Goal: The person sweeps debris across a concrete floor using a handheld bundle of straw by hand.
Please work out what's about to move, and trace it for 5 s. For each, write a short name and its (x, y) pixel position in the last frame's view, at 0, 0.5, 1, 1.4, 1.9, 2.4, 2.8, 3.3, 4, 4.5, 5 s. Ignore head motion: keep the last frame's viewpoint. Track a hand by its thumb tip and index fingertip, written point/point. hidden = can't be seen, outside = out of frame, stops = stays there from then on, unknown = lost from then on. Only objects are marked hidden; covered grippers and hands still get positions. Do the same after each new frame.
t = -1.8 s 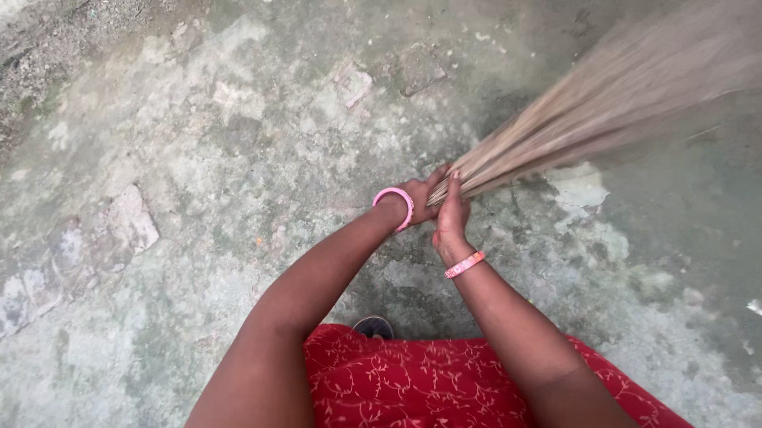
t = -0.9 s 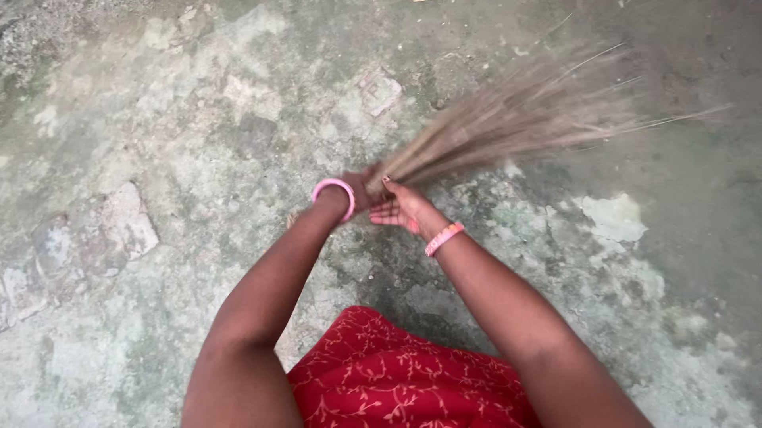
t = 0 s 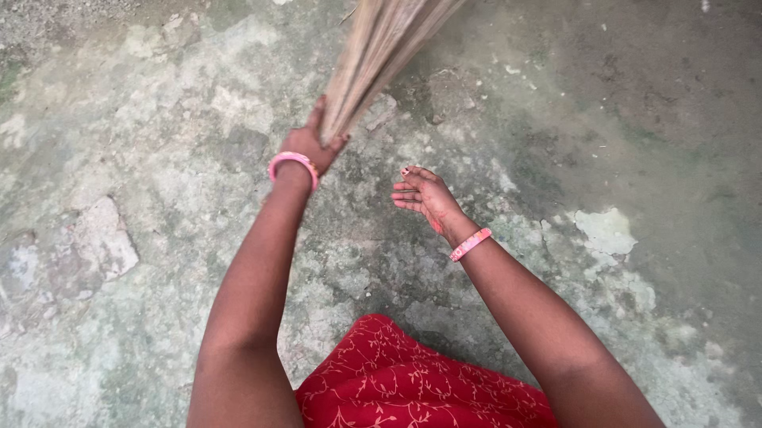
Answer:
straw hand broom: (361, 71) (370, 69) (337, 77) (387, 110) (339, 112) (378, 97) (310, 76) (309, 88) (382, 27) outside outside
left hand: (344, 142)/(317, 94) (359, 133)/(335, 87) (321, 145)/(298, 102) (337, 169)/(329, 126) (295, 173)/(282, 136) (334, 154)/(326, 111) (318, 123)/(285, 85) (308, 142)/(288, 115) (382, 70)/(384, 73) (359, 40)/(353, 44) (357, 15)/(363, 23)
right hand: (404, 173)/(404, 170) (401, 173)/(402, 170) (417, 187)/(413, 186) (407, 188)/(401, 187) (424, 191)/(419, 191) (408, 198)/(404, 198) (424, 200)/(420, 198) (409, 189)/(407, 191) (362, 80)/(363, 82) (397, 32)/(407, 31) (355, 8)/outside

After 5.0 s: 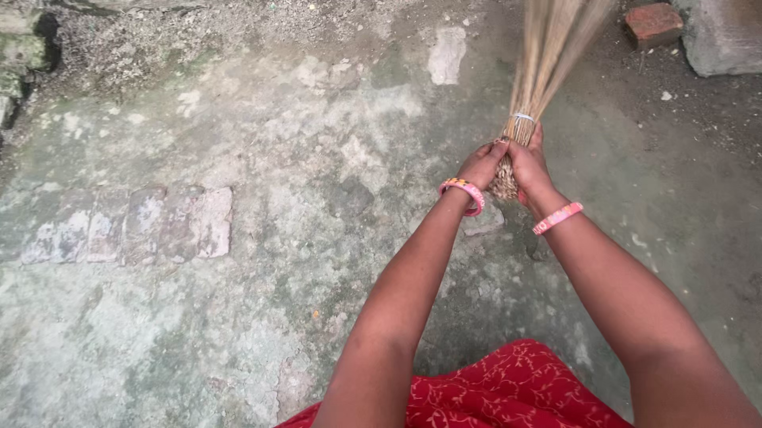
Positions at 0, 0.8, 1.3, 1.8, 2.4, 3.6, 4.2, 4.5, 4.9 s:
straw hand broom: (532, 86) (535, 81) (501, 99) (459, 103) (395, 116) (267, 118) (272, 84) (302, 84) (337, 82)
left hand: (501, 143)/(502, 144) (513, 140)/(498, 130) (495, 162)/(478, 156) (438, 169)/(433, 166) (402, 154)/(413, 159) (304, 145)/(285, 150) (292, 139)/(262, 109) (327, 126)/(314, 118) (331, 156)/(311, 112)
right hand: (502, 143)/(522, 120) (527, 119)/(529, 101) (496, 149)/(499, 128) (450, 167)/(476, 131) (422, 163)/(413, 148) (334, 165)/(334, 168) (368, 155)/(370, 159) (336, 173)/(339, 178) (368, 147)/(368, 158)

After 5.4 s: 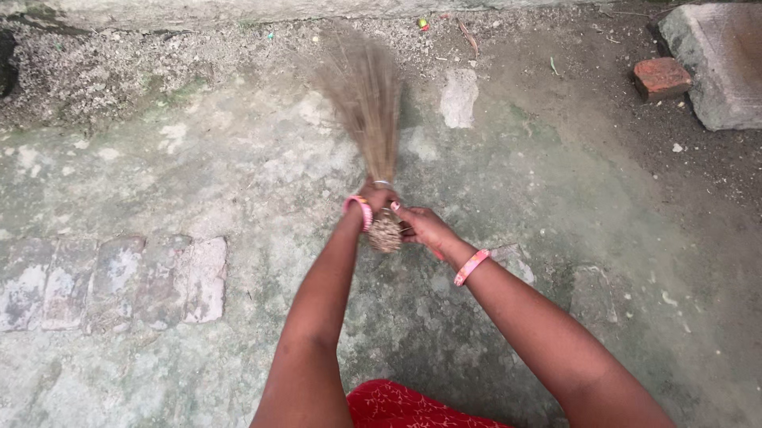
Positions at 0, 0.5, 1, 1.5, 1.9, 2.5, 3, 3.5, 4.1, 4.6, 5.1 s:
straw hand broom: (375, 145) (406, 176) (455, 138) (526, 127) (527, 119) (484, 163) (459, 150) (414, 129) (360, 97) (398, 143) (480, 146)
long dry tan leaf: (468, 37) (480, 30) (485, 33) (479, 35) (475, 36) (422, 52) stops
left hand: (395, 196)/(378, 180) (365, 168)/(378, 176) (411, 158)/(424, 170) (422, 139)/(432, 143) (383, 145)/(395, 152) (396, 159)/(403, 160) (443, 213)/(433, 207) (368, 202)/(358, 160) (324, 155)/(330, 117) (358, 188)/(369, 158) (416, 205)/(418, 168)
right hand: (394, 206)/(390, 218) (460, 250)/(454, 206) (505, 217)/(503, 178) (517, 204)/(548, 156) (514, 167)/(532, 141) (446, 228)/(470, 205) (419, 222)/(433, 204) (441, 229)/(433, 219) (460, 256)/(451, 243) (440, 247)/(430, 237) (448, 181)/(441, 185)

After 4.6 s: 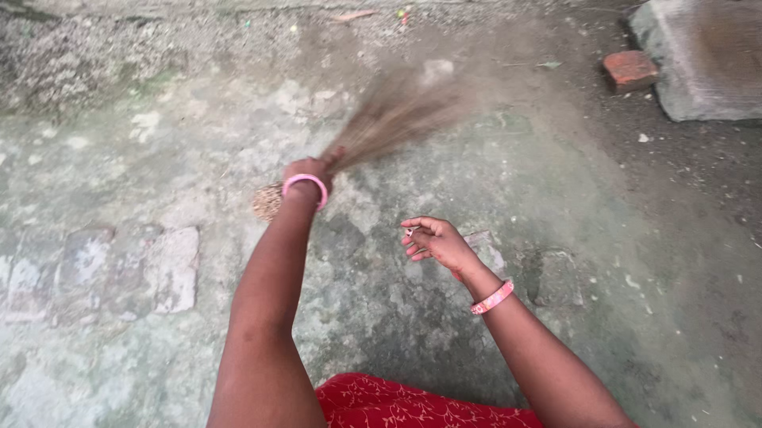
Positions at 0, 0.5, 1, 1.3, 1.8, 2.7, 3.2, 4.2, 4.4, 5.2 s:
straw hand broom: (371, 131) (450, 133) (408, 122) (368, 132) (354, 116) (413, 144) (444, 128) (513, 137) (492, 130) (484, 154)
long dry tan leaf: (351, 15) (351, 15) (351, 15) hidden hidden (461, 49) (472, 50) (472, 50) (411, 51) (416, 37)
left hand: (332, 176)/(343, 146) (388, 192)/(390, 155) (392, 155)/(374, 121) (324, 158)/(340, 157) (297, 186)/(305, 182) (321, 159)/(332, 158) (326, 160)/(338, 158) (371, 151)/(381, 151) (371, 150)/(380, 152) (413, 166)/(417, 167)
right hand: (412, 232)/(403, 224) (420, 168)/(415, 173) (394, 191)/(405, 181) (375, 218)/(398, 170) (354, 145)/(360, 135) (436, 196)/(439, 174) (455, 194)/(467, 163) (496, 178)/(498, 169) (494, 187)/(506, 167) (464, 202)/(463, 197)

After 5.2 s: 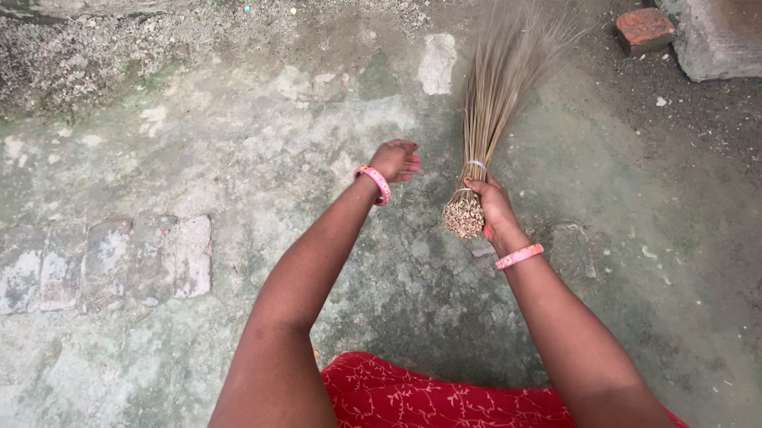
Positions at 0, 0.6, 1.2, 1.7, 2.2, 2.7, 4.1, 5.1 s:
straw hand broom: (485, 128) (267, 149) (295, 164) (254, 205) (173, 329) (236, 261) outside outside
left hand: (413, 146)/(417, 147) (332, 170)/(333, 165) (327, 224)/(321, 223) (279, 247)/(278, 258) (234, 309)/(172, 345) (287, 291)/(231, 273) outside (272, 420)/(255, 421)
right hand: (466, 179)/(466, 174) (346, 205)/(333, 170) (312, 255)/(312, 226) (269, 277)/(264, 258) (252, 329)/(242, 342) (281, 334)/(267, 290) outside outside

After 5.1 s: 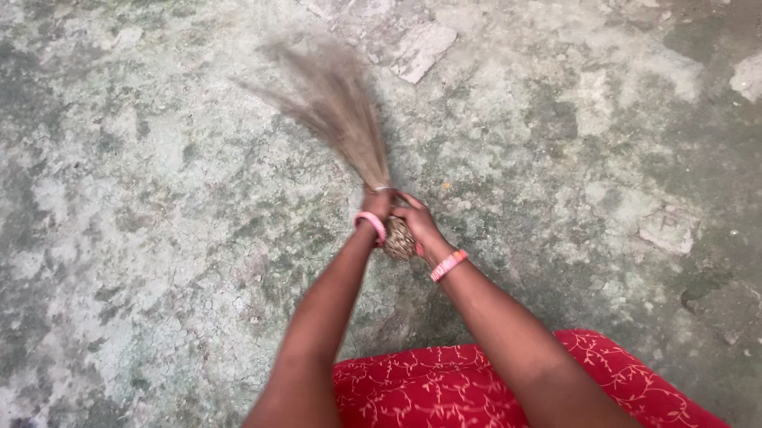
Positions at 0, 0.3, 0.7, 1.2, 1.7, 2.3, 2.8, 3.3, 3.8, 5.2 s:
straw hand broom: (360, 149) (511, 142) (368, 149) (512, 123) (493, 148) (431, 179) (419, 131) (447, 170) (367, 190) (595, 112)
left hand: (392, 189)/(377, 182) (472, 206)/(463, 164) (404, 199)/(403, 196) (509, 178)/(505, 167) (512, 205)/(507, 198) (486, 213)/(479, 205) (475, 187)/(446, 175) (485, 240)/(462, 226) (451, 301)/(442, 288) (615, 188)/(621, 216)
right hand: (394, 210)/(393, 192) (450, 211)/(462, 199) (397, 207)/(392, 197) (487, 187)/(516, 163) (506, 211)/(502, 201) (489, 238)/(486, 200) (471, 211)/(465, 187) (480, 264)/(483, 246) (463, 324)/(464, 276) (615, 212)/(599, 194)

